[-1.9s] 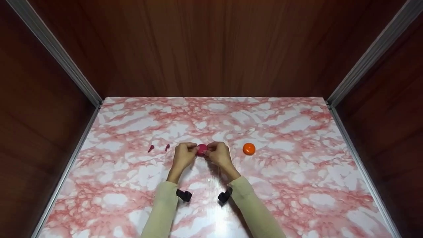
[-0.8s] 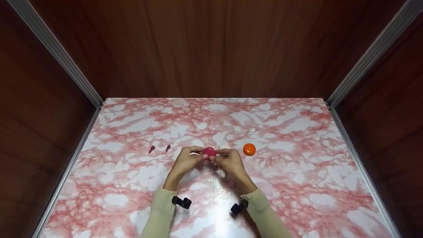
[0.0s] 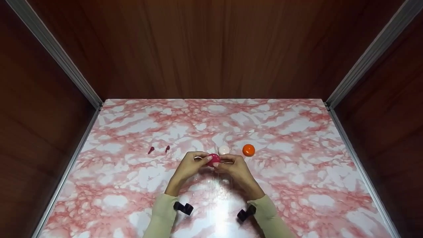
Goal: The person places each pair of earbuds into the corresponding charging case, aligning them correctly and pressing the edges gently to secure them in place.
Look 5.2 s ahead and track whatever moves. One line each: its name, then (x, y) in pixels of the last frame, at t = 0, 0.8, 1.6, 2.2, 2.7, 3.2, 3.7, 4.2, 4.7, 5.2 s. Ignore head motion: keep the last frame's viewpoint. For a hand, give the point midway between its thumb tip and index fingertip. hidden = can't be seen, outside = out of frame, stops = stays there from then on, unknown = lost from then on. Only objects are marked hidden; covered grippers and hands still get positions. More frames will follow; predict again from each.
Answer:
magenta earbud: (151, 150) (151, 150) (151, 150) (151, 150) (151, 150) (151, 149) (151, 149) (152, 148) (154, 146) (159, 144)
left hand: (216, 155) (215, 156) (213, 156) (200, 143) (175, 138) (161, 139) (157, 143) (158, 146) (159, 144) (164, 138)

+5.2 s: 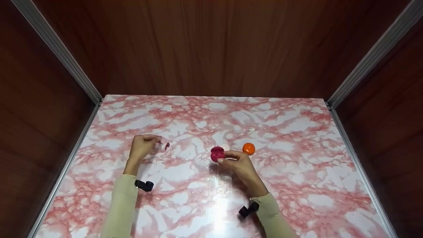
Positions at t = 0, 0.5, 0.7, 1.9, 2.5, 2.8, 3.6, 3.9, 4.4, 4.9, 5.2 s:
magenta earbud: (159, 141) (180, 140) (192, 141) (215, 149) (218, 153) (218, 153) hidden hidden hidden hidden hidden
left hand: (164, 135) (184, 136) (195, 138) (219, 145) (223, 151) (222, 149) (217, 147) (200, 141) (172, 136) (172, 140) (172, 143)

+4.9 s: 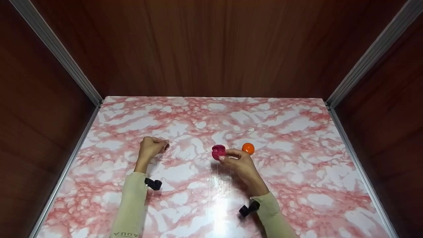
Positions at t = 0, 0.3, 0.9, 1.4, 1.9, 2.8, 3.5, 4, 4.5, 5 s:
magenta earbud: (167, 146) (167, 146) (168, 146) (169, 145) (170, 143) (197, 142) (216, 146) (221, 149) (221, 151) (220, 152)
left hand: (171, 141) (172, 144) (172, 146) (174, 146) (175, 141) (201, 137) (219, 141) (225, 143) (225, 146) (224, 149)

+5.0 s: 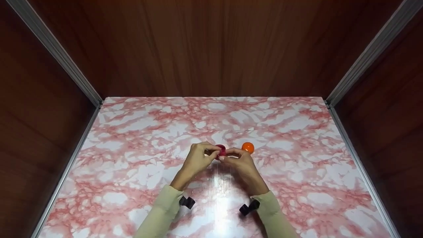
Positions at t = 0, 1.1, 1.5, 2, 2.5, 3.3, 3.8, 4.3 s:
magenta earbud charging case: (221, 151) (220, 152) (217, 153) (214, 153) (209, 152) (198, 148) stops
left hand: (224, 149) (224, 146) (217, 140) (215, 145) (210, 145) (199, 143) (197, 141) (195, 141)
right hand: (224, 153) (223, 154) (222, 154) (220, 153) (214, 151) (204, 148) stops

